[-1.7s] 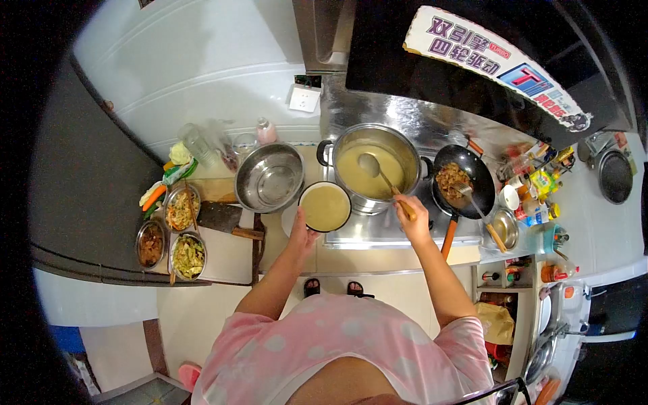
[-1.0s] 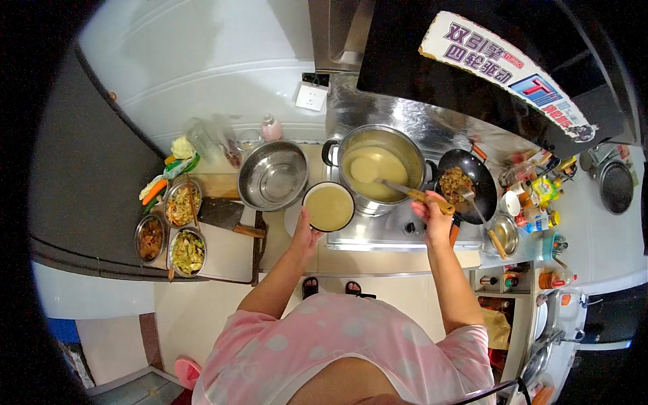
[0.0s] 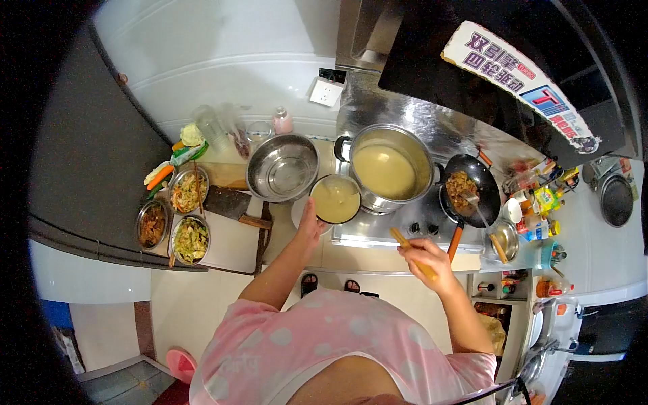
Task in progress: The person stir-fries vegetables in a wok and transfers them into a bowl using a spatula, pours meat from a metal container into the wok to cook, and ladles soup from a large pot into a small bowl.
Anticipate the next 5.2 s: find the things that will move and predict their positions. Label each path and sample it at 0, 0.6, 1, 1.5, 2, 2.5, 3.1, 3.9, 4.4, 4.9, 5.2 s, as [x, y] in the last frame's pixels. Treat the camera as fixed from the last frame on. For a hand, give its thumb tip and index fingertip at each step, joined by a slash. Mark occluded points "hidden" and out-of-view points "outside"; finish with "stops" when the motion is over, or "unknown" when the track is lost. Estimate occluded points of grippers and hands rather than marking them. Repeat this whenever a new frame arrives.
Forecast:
metal ladle with wooden handle: [383, 227] [416, 195] [399, 198] [394, 191] [394, 191] [394, 191] [394, 191] [394, 191] [394, 191] [398, 191] [409, 182]
dark-rimmed enamel bowl: [335, 199] [338, 198] [332, 206] [302, 234] [245, 254] [231, 251] [229, 240] stops
white ceramic bowl: [303, 214] [303, 214] [303, 214] [303, 214] [303, 214] [303, 214] [303, 214] [313, 215] [325, 236] [337, 214] [328, 216]
left hand: [310, 199]/[319, 198] [312, 198]/[322, 196] [306, 207]/[320, 202] [276, 246]/[293, 238] [225, 265]/[239, 258] [216, 258]/[226, 255] [215, 244]/[224, 242] [244, 258]/[249, 266] [306, 236]/[310, 231] [329, 225]/[317, 203] [313, 216]/[297, 207]
right hand: [409, 260]/[404, 252] [451, 215]/[448, 208] [412, 219]/[404, 208] [435, 199]/[426, 185] [273, 248]/[273, 244] [249, 248]/[255, 241] [245, 236]/[250, 230] [322, 226]/[320, 227] [345, 248]/[340, 251] [409, 222]/[412, 205] [420, 193]/[422, 185]

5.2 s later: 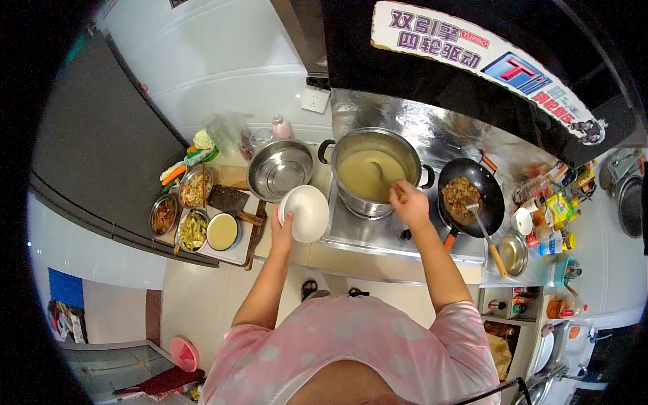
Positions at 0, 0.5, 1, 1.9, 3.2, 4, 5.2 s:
metal ladle with wooden handle: [389, 183] [396, 190] [403, 194] [349, 213] [391, 189] [396, 189] [379, 199]
white ceramic bowl: [304, 214] [318, 204] [325, 204] [322, 199] [319, 204] [325, 205] [321, 201]
left hand: [289, 213]/[278, 204] [287, 197]/[307, 200] [293, 194]/[312, 198] [288, 193]/[310, 196] [287, 197]/[306, 200] [293, 198]/[313, 201] [288, 196]/[308, 198]
right hand: [393, 192]/[395, 184] [423, 200]/[419, 196] [434, 204]/[428, 202] [365, 241]/[365, 231] [408, 195]/[407, 191] [432, 196]/[426, 194] [420, 217]/[416, 211]

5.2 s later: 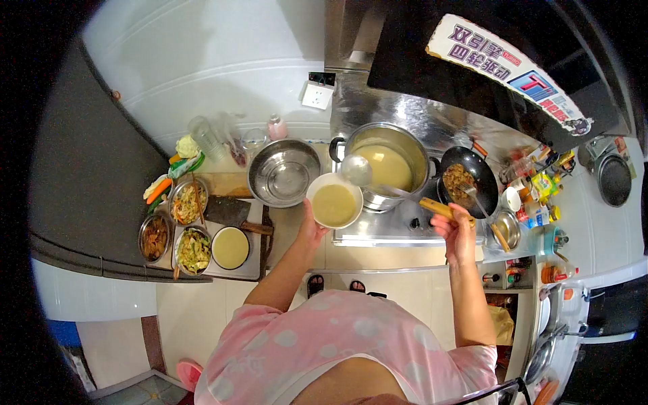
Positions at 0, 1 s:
metal ladle with wooden handle: [407, 195] [418, 186]
right hand: [457, 210]/[450, 204] [441, 189]/[439, 186]

